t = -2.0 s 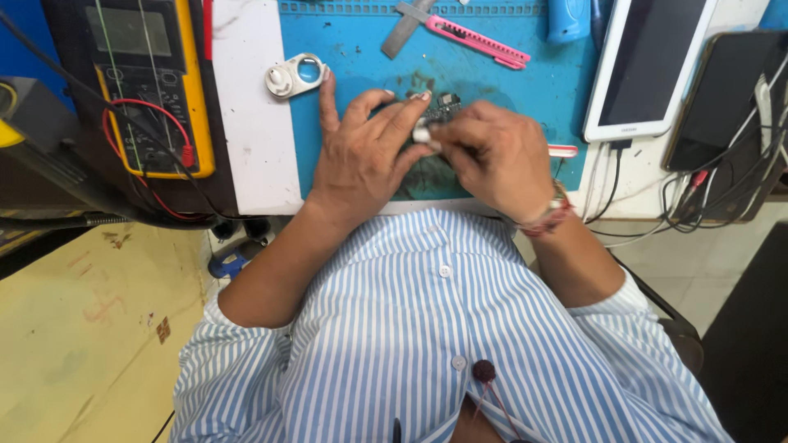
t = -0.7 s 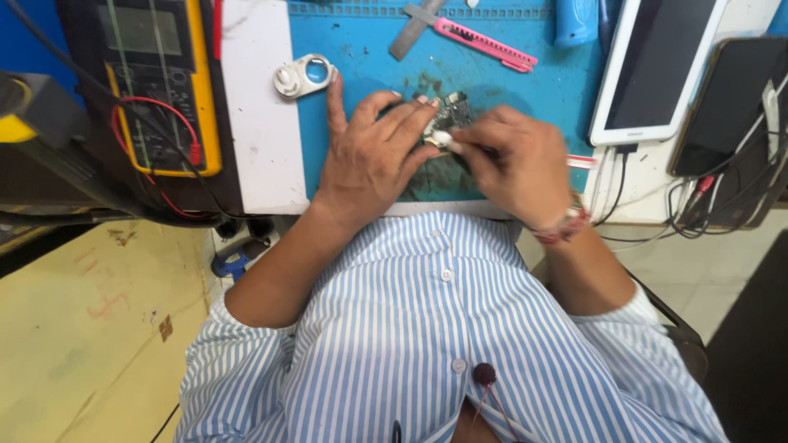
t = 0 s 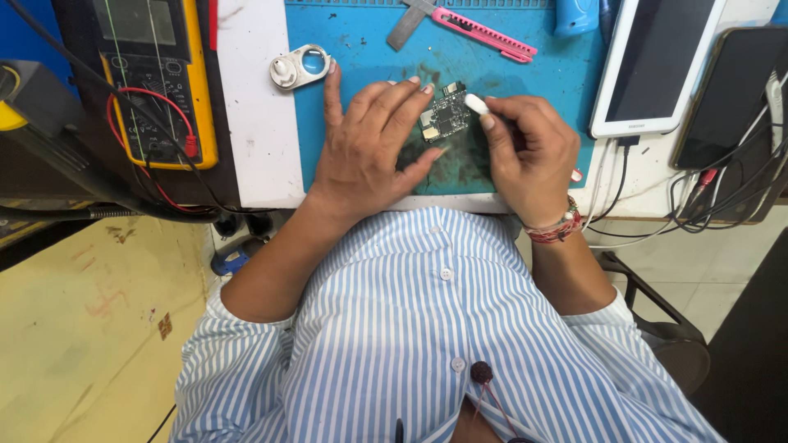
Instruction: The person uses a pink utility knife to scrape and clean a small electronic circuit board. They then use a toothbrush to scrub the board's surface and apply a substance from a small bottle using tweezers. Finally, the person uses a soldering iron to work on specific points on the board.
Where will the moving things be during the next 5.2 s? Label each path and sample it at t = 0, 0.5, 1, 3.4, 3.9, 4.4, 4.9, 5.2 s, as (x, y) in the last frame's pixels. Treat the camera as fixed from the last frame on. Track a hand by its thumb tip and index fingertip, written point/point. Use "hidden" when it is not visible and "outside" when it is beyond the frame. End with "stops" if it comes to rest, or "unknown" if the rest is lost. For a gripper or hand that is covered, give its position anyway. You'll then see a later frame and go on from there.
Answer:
small green circuit board: (447, 113) (415, 137) (415, 139) (417, 130) stops
red and white toothbrush: (527, 140) (506, 152) (490, 151) (547, 93) stops
small white flux tube: hidden hidden hidden hidden hidden (386, 78) (401, 92) (402, 91)
left hand: (438, 153)/(427, 88) (401, 126)/(401, 83) (427, 172)/(401, 119) (303, 48)/outside unknown
right hand: (487, 113)/(493, 103) (466, 137)/(464, 122) (439, 146)/(438, 137) unknown

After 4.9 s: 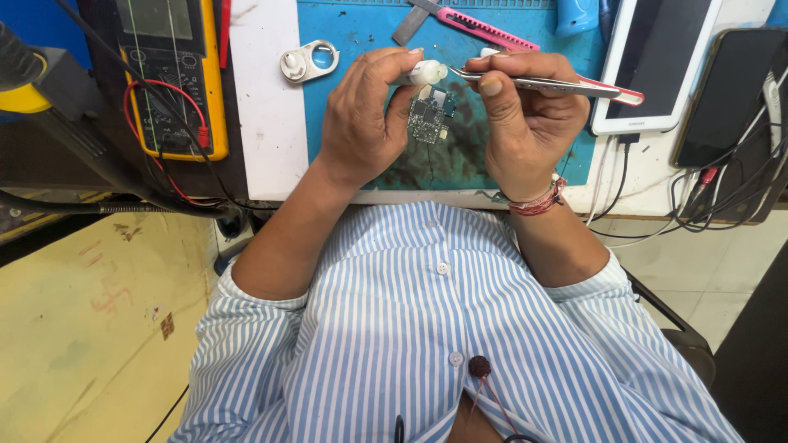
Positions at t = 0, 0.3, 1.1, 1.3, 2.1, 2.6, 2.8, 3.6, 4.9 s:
small white flux tube: (419, 73) (420, 72) (420, 74) (421, 73) (425, 70) (331, 3) (270, 7) hidden hidden
curved metal tweezers: (534, 84) (534, 85) (528, 91) (528, 90) (525, 100) (527, 115) (521, 125) (468, 157) (465, 158)
left hand: (421, 81)/(413, 56) (421, 80)/(413, 56) (422, 82)/(411, 60) (422, 82)/(411, 60) (424, 80)/(416, 57) (336, 42)/outside (388, 88)/(388, 42) (428, 148)/(418, 101) (428, 146)/(418, 104)
right hand: (489, 78)/(498, 63) (485, 82)/(498, 68) (480, 86)/(494, 71) (481, 85)/(495, 70) (481, 90)/(494, 77) (491, 107)/(505, 89) (489, 120)/(501, 99) (449, 145)/(450, 135) (453, 149)/(448, 137)

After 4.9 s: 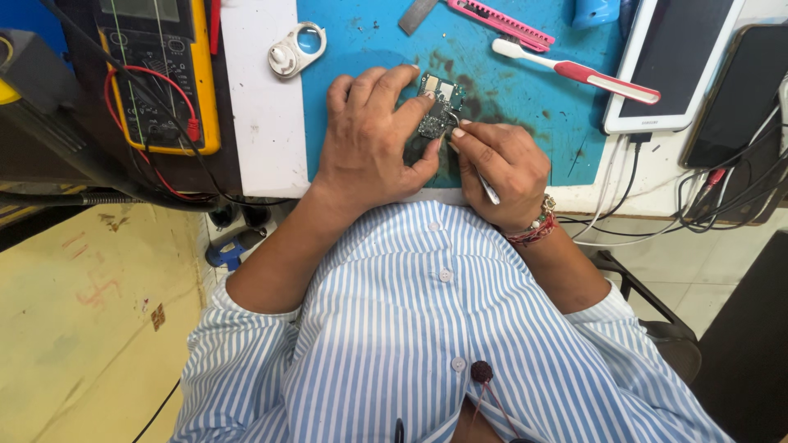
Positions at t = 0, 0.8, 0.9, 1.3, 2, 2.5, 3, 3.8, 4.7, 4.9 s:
curved metal tweezers: (474, 158) (473, 160) (470, 161) (490, 150) stops
right hand: (462, 147)/(457, 135) (461, 152)/(454, 134) (461, 152)/(454, 134) (467, 141)/(473, 123) (469, 145)/(471, 132) stops

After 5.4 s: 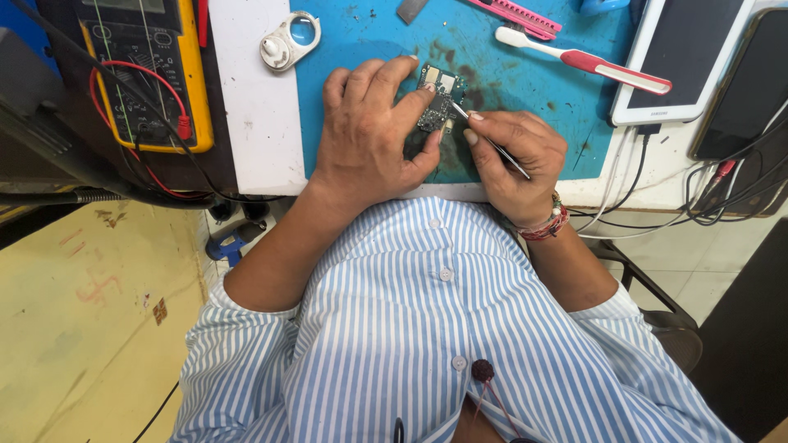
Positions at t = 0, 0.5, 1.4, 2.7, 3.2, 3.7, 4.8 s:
curved metal tweezers: (491, 141) (490, 148) (523, 106) outside stops
dark corded soldering iron: hidden hidden hidden hidden (0, 36) (612, 97) (524, 169)
right hand: (472, 136)/(473, 122) (469, 141)/(470, 127) (500, 96)/(517, 64) (511, 126)/(517, 116) (508, 136)/(516, 126) (586, 106)/(597, 50) (499, 145)/(514, 130)

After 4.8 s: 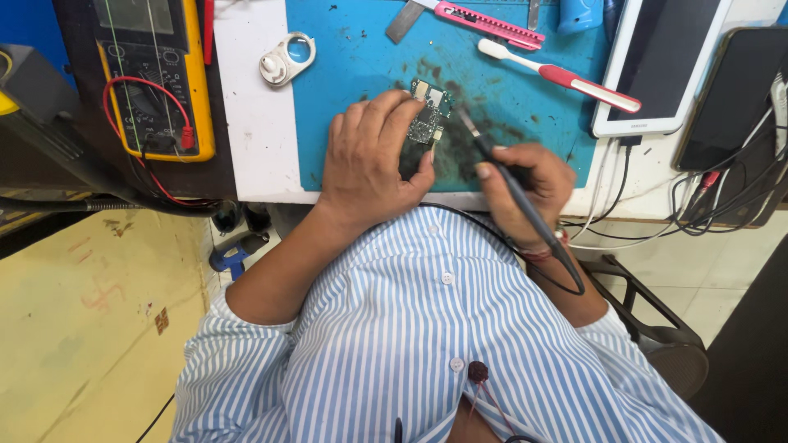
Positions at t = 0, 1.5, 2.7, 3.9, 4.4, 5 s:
right hand: (488, 162)/(502, 148) (471, 166)/(482, 156) stops

